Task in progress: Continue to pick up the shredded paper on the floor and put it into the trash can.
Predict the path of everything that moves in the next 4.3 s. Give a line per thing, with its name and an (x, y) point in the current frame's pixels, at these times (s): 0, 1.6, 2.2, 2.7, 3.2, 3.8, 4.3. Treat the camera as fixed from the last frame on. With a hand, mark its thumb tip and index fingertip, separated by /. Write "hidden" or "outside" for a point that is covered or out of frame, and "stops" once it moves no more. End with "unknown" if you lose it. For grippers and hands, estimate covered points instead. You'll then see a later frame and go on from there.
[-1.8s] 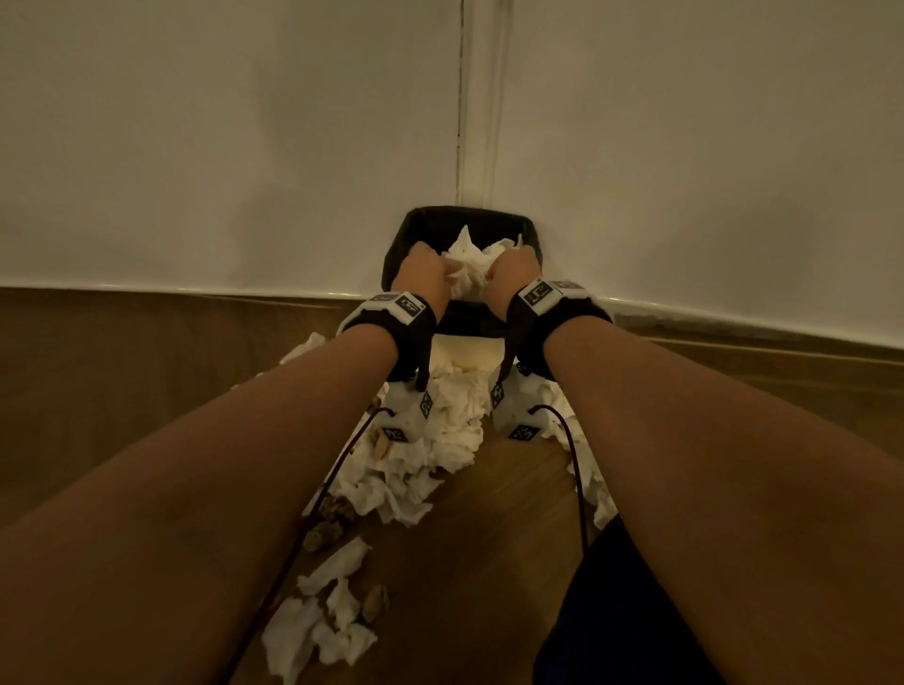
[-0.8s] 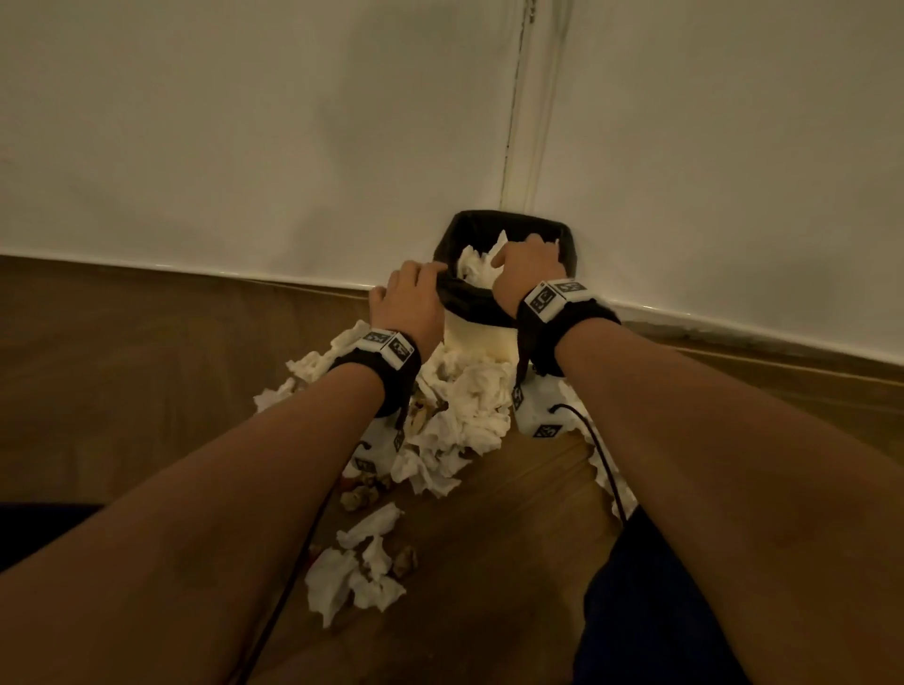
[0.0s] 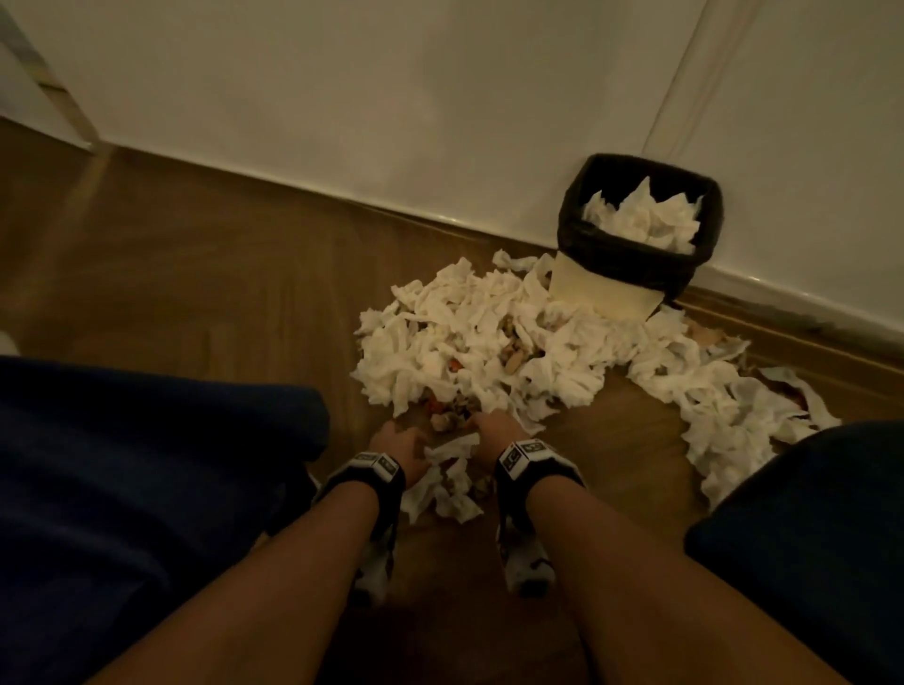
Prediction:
wide white paper piece: (421, 494) (410, 443) (505, 351) (626, 234) (658, 181) (628, 196) hidden
short white paper strip: (452, 449) (470, 434) (560, 352) (672, 251) (716, 213) (658, 228) hidden
left hand: (426, 457)/(420, 442) (400, 450)/(411, 440) (453, 381)/(451, 370) (590, 241)/(601, 225) (634, 187)/(655, 179) (622, 223)/(613, 212) (627, 243)/(614, 241)
right hand: (472, 450)/(471, 426) (471, 447)/(472, 443) (496, 372)/(498, 391) (679, 254)/(663, 240) (702, 212)/(712, 200) (667, 231)/(667, 222) (641, 236)/(642, 232)

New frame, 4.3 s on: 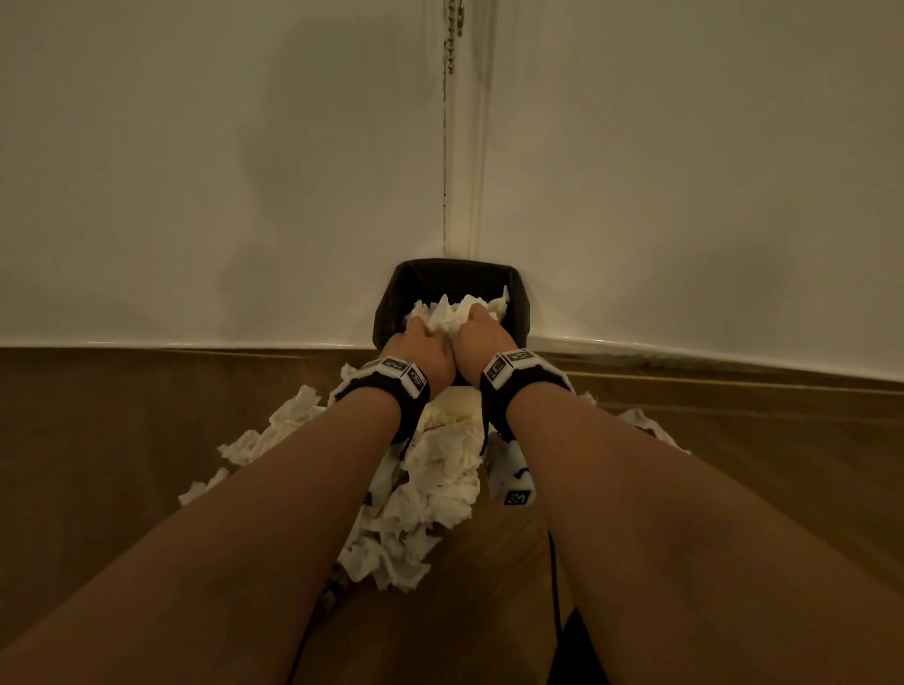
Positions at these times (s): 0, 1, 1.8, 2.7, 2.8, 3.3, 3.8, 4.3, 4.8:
small white paper scrap: outside outside outside outside outside outside (317, 620) (321, 514) (395, 316)
long white tissue piece: hidden hidden (343, 594) (343, 594) (343, 594) (349, 619) (383, 590) (420, 533) (542, 224)
left hand: (450, 347)/(442, 343) (387, 436)/(399, 420) outside/(326, 681) outside outside outside (304, 627)/(293, 631) (349, 495)/(326, 494) (396, 323)/(387, 318)
right hand: (460, 339)/(463, 330) (440, 357)/(443, 334) (384, 541)/(383, 534) (388, 555)/(396, 549) (385, 557)/(396, 541) (401, 570)/(401, 571) (429, 536)/(420, 538) (450, 454)/(431, 453) (552, 214)/(548, 198)

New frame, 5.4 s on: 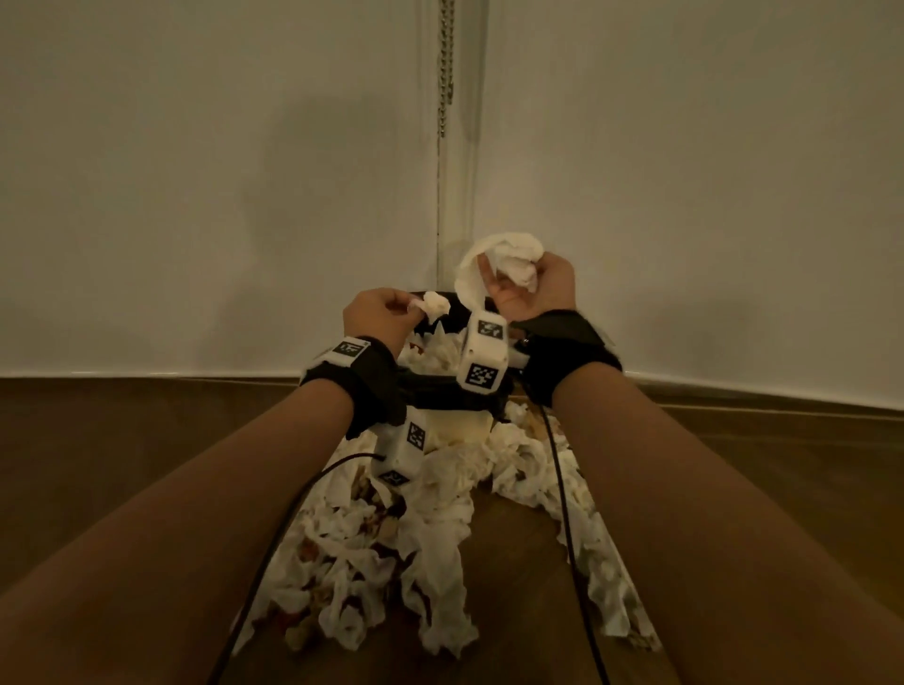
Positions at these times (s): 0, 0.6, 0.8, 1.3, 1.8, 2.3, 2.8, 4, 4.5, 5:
long white tissue piece: (501, 258) (463, 317) (458, 333) stops
white and brown paper scraps: hidden hidden hidden hidden hidden (350, 594) (350, 594) (293, 639) (291, 625) (336, 562)
small crumpled paper bunch: hidden hidden hidden hidden hidden hidden (368, 561) (378, 565) (396, 552) (435, 518)
left hand: (421, 301)/(419, 302) (426, 350)/(418, 335) (426, 375)/(426, 355) (408, 370)/(421, 346) (383, 480)/(394, 466) (330, 591)/(319, 564) (357, 637)/(339, 607) (296, 641)/(283, 624) (292, 629)/(297, 597) (315, 565)/(317, 585)
right hand: (518, 254)/(509, 242) (445, 322)/(464, 317) (438, 357)/(445, 365) (443, 364)/(450, 359) (461, 462)/(455, 453) (417, 551)/(412, 546) (379, 565)/(378, 561) (380, 586)/(400, 552) (402, 550)/(385, 541) (433, 511)/(432, 514)

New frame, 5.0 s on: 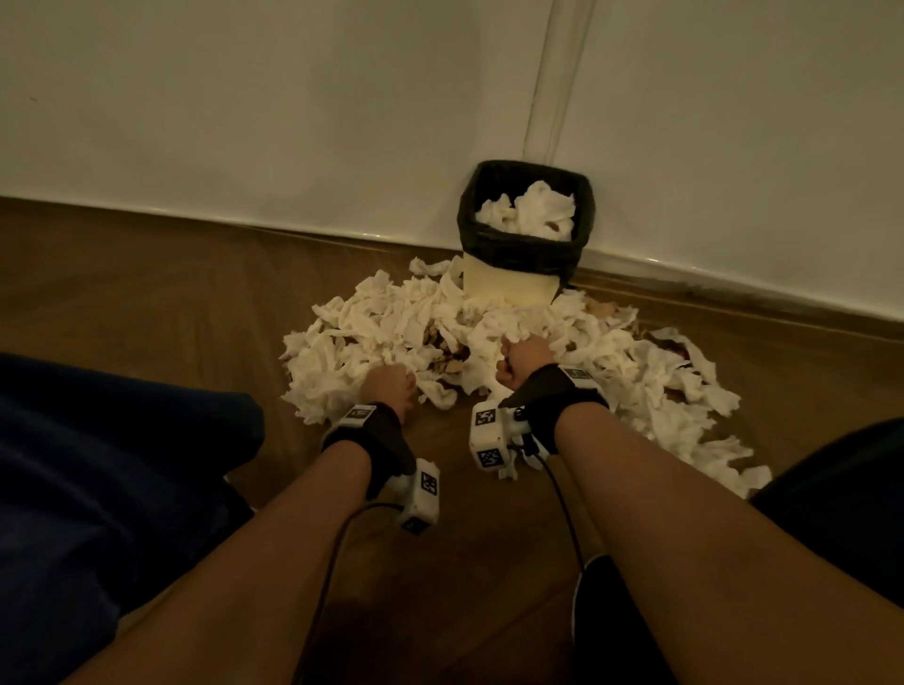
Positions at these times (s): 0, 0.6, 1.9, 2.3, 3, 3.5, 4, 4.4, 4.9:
white and brown paper scraps: (419, 375) (474, 316) (523, 190) hidden hidden hidden hidden hidden hidden
small crumpled paper bunch: (504, 353) (587, 297) (559, 204) hidden hidden hidden hidden hidden hidden
torn white paper scrap: hidden hidden hidden hidden hidden (499, 367) (499, 367) (510, 384) (512, 356)
torn white paper piece: hidden hidden (520, 421) (520, 421) (520, 421) (520, 421) (550, 428) (558, 431) (567, 389)
left hand: (403, 374)/(408, 383) (486, 336)/(476, 319) (518, 185)/(518, 183) (510, 227)/(512, 216) (494, 363)/(499, 366) (463, 417)/(469, 407) (506, 451)/(503, 414) (480, 418)/(479, 413) (490, 360)/(486, 351)
right hand: (502, 349)/(503, 348) (591, 293)/(576, 311) (569, 200)/(566, 203) (536, 228)/(545, 211) (552, 343)/(547, 343) (521, 403)/(519, 406) (558, 410)/(569, 418) (556, 420)/(561, 427) (561, 375)/(555, 373)

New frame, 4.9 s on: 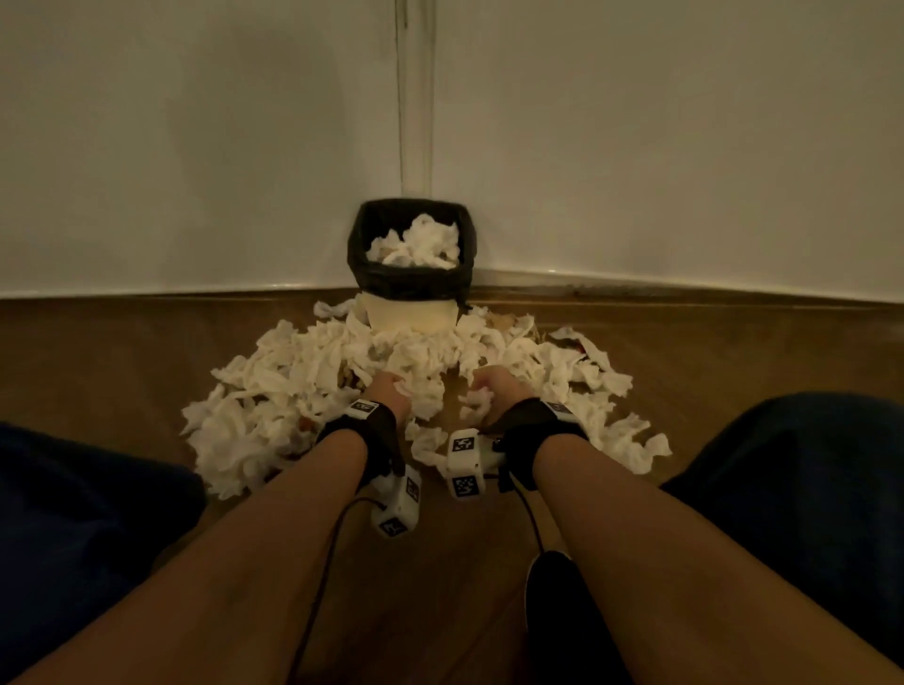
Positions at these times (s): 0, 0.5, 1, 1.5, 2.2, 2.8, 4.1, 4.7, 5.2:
torn white paper scrap: (405, 390) (401, 191) (403, 142) (405, 89) (395, 186) hidden hidden hidden hidden
torn white paper piece: (476, 404) (491, 186) (523, 178) (551, 171) (441, 225) hidden hidden hidden hidden
left hand: (403, 390)/(399, 382) (398, 216)/(413, 194) (356, 142)/(383, 126) (413, 133)/(410, 117) (404, 246)/(394, 236) (416, 259)/(413, 259) (362, 436)/(368, 428) (374, 456)/(379, 426) (361, 459)/(366, 452)
right hand: (469, 391)/(465, 391) (499, 193)/(484, 165) (551, 192)/(534, 154) (537, 177)/(538, 180) (446, 224)/(435, 227) (425, 263)/(424, 265) (432, 451)/(417, 428) (426, 460)/(417, 451) (432, 430)/(437, 435)

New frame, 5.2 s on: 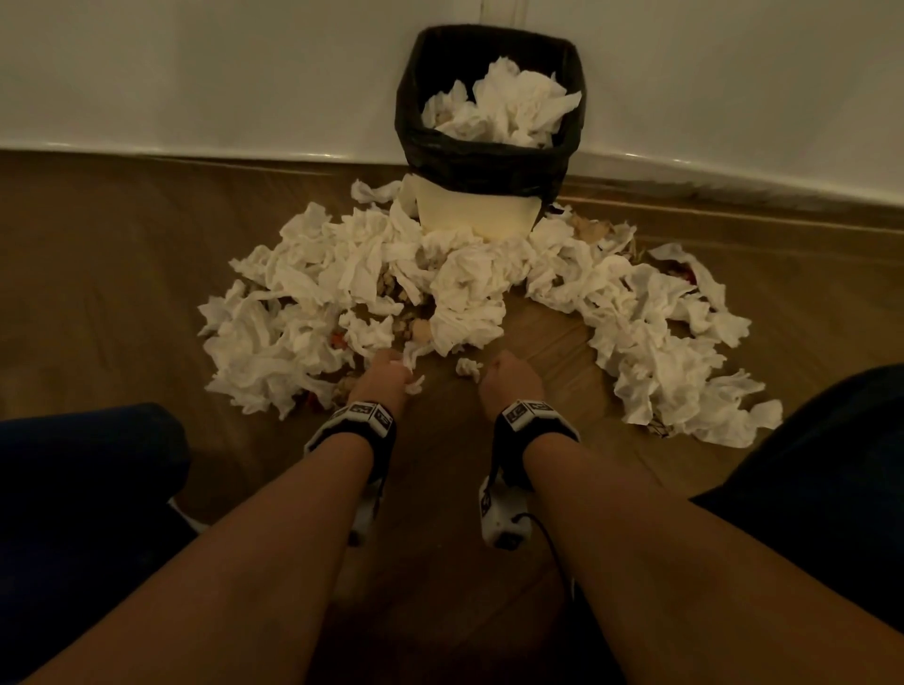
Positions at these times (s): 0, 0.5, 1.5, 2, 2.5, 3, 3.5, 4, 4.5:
twisted white paper strip: (469, 369) hidden hidden outside outside outside (578, 38) (537, 110) hidden
crumpled white tissue strip: (411, 367) (418, 374) (467, 134) outside outside outside (473, 46) (456, 96) (453, 97)
left hand: (400, 387)/(406, 378) (408, 378)/(424, 370) (475, 190)/(439, 91) outside outside outside (449, 32)/(463, 14) (514, 124)/(505, 115) (502, 160)/(501, 145)
right hand: (486, 366)/(491, 370) (464, 385)/(469, 378) (560, 202)/(556, 139) outside outside outside (576, 34)/(563, 34) (540, 125)/(542, 121) (500, 178)/(504, 172)

